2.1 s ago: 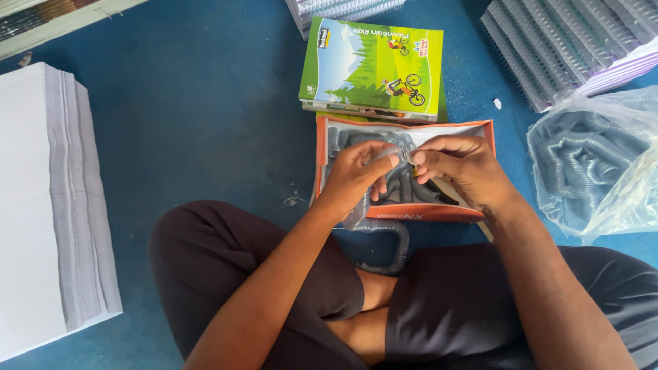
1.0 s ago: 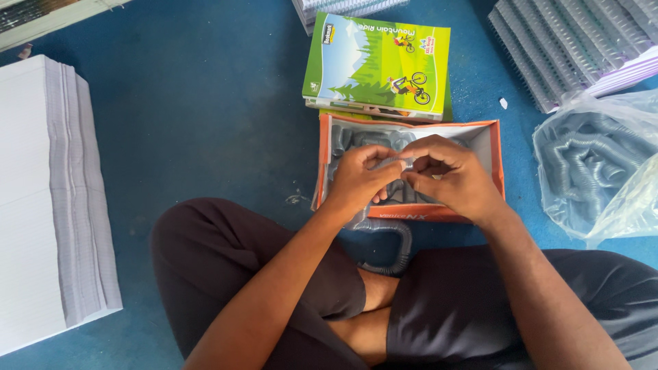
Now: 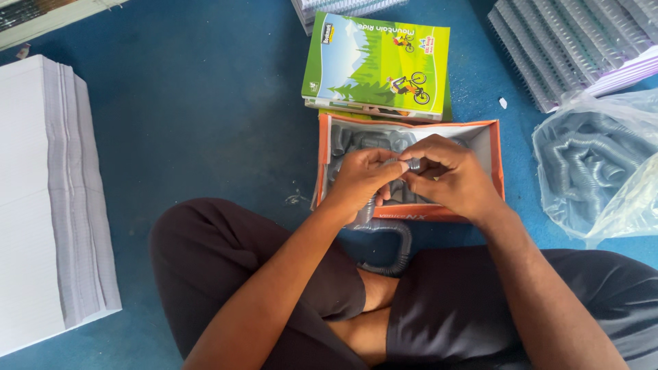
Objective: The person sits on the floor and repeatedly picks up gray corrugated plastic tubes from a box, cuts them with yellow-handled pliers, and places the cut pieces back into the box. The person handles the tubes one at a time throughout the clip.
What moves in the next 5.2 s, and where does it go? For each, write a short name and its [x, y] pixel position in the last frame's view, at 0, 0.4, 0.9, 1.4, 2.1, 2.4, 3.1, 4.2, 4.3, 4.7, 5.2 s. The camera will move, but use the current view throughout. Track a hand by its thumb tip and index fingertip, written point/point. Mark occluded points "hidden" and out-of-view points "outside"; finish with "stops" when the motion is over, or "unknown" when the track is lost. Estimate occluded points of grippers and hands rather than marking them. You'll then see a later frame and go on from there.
left hand: [404, 165]/[405, 162] [396, 160]/[408, 157] [400, 168]/[402, 165] [398, 160]/[407, 158] [406, 169]/[406, 163] [399, 167]/[408, 159] [398, 172]/[402, 164] [402, 168]/[401, 157] [406, 167]/[404, 158] [396, 164]/[400, 149] [401, 168]/[398, 150]
right hand: [408, 180]/[404, 160] [421, 167]/[416, 149] [406, 185]/[399, 158] [423, 172]/[417, 151] [411, 180]/[406, 157] [420, 174]/[414, 154] [405, 186]/[397, 159] [405, 183]/[400, 157] [410, 180]/[406, 155] [417, 174]/[417, 152] [404, 183]/[400, 158]

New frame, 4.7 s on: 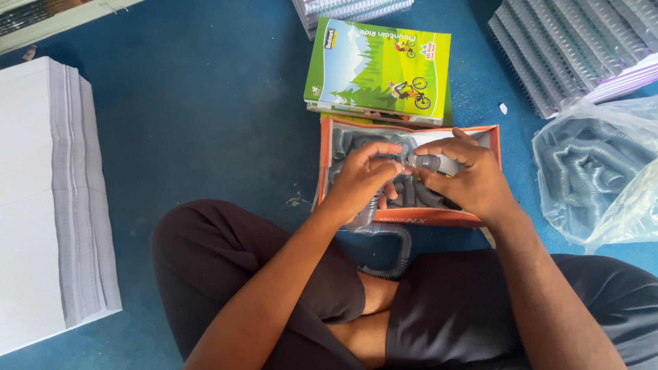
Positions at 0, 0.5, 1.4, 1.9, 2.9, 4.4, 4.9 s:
right hand: [418, 178]/[418, 156] [405, 187]/[401, 162] [407, 189]/[404, 159] [422, 178]/[422, 156] [422, 178]/[419, 155] [403, 191]/[398, 163] [418, 180]/[418, 159]

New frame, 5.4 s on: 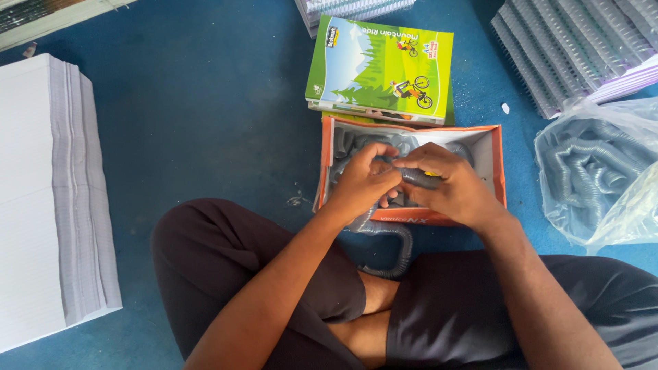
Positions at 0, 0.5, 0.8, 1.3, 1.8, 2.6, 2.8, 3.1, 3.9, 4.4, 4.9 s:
yellow-handled pliers: [432, 175] [432, 175] [432, 175] [432, 175] [432, 175] [432, 175] [432, 174] [432, 173] [407, 167] [407, 167] [403, 173]
left hand: [399, 175]/[397, 155] [407, 176]/[406, 159] [394, 173]/[399, 156] [402, 176]/[404, 160] [401, 178]/[408, 167] [375, 155]/[376, 153] [373, 156]/[375, 154] [364, 151]/[365, 150] [366, 155]/[369, 156] stops
right hand: [405, 191]/[399, 163] [419, 180]/[416, 159] [412, 185]/[409, 162] [408, 191]/[402, 167] [418, 179]/[416, 155] [435, 173]/[445, 167] [434, 189]/[445, 186] [430, 185]/[440, 178] [413, 183]/[415, 160] [412, 182]/[415, 161] [406, 187]/[412, 169]

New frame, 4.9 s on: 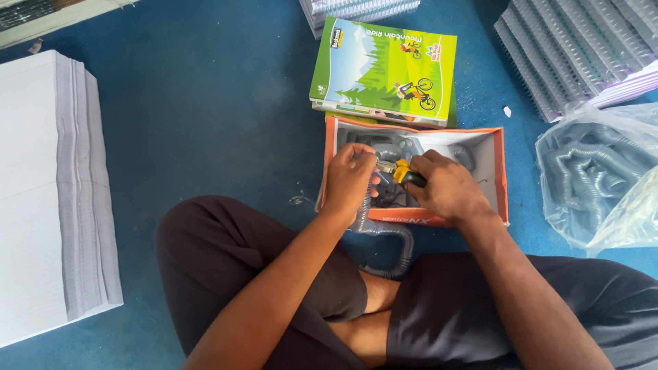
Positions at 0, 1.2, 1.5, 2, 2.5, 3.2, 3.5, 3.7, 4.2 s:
long gray corrugated plastic tube: [360, 221] [358, 221] [360, 221] [365, 220] [376, 221] stops
yellow-handled pliers: [406, 174] [437, 167] [440, 166] [440, 172] [441, 181] stops
left hand: [374, 156]/[375, 153] [372, 159]/[370, 158] [370, 137]/[379, 149] [380, 142]/[390, 142] [394, 153]/[400, 159] [404, 159]/[408, 165] [401, 159]/[407, 164] [398, 162]/[403, 166] [403, 165]/[404, 170]
right hand: [408, 188]/[414, 170] [433, 183]/[447, 170] [432, 170]/[440, 156] [403, 180]/[398, 172] [425, 159]/[416, 159] [427, 160]/[418, 157] [433, 152]/[424, 156] [425, 160]/[416, 162] [409, 186]/[407, 154]

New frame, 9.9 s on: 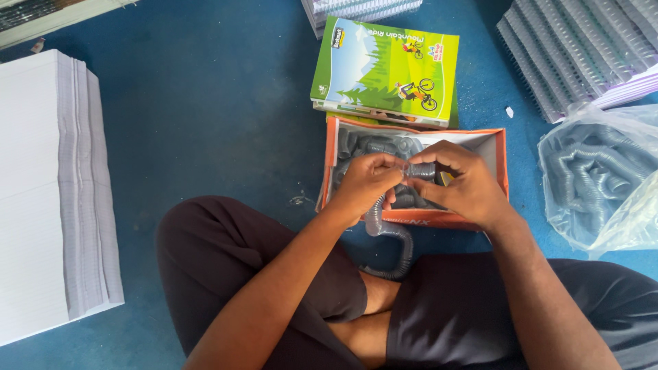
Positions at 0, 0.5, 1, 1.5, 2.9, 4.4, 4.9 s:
right hand: [411, 188]/[412, 163] [419, 184]/[417, 162] [412, 189]/[408, 163] [416, 188]/[412, 165] [426, 183]/[421, 162] [413, 194]/[404, 166] [421, 186]/[418, 163]

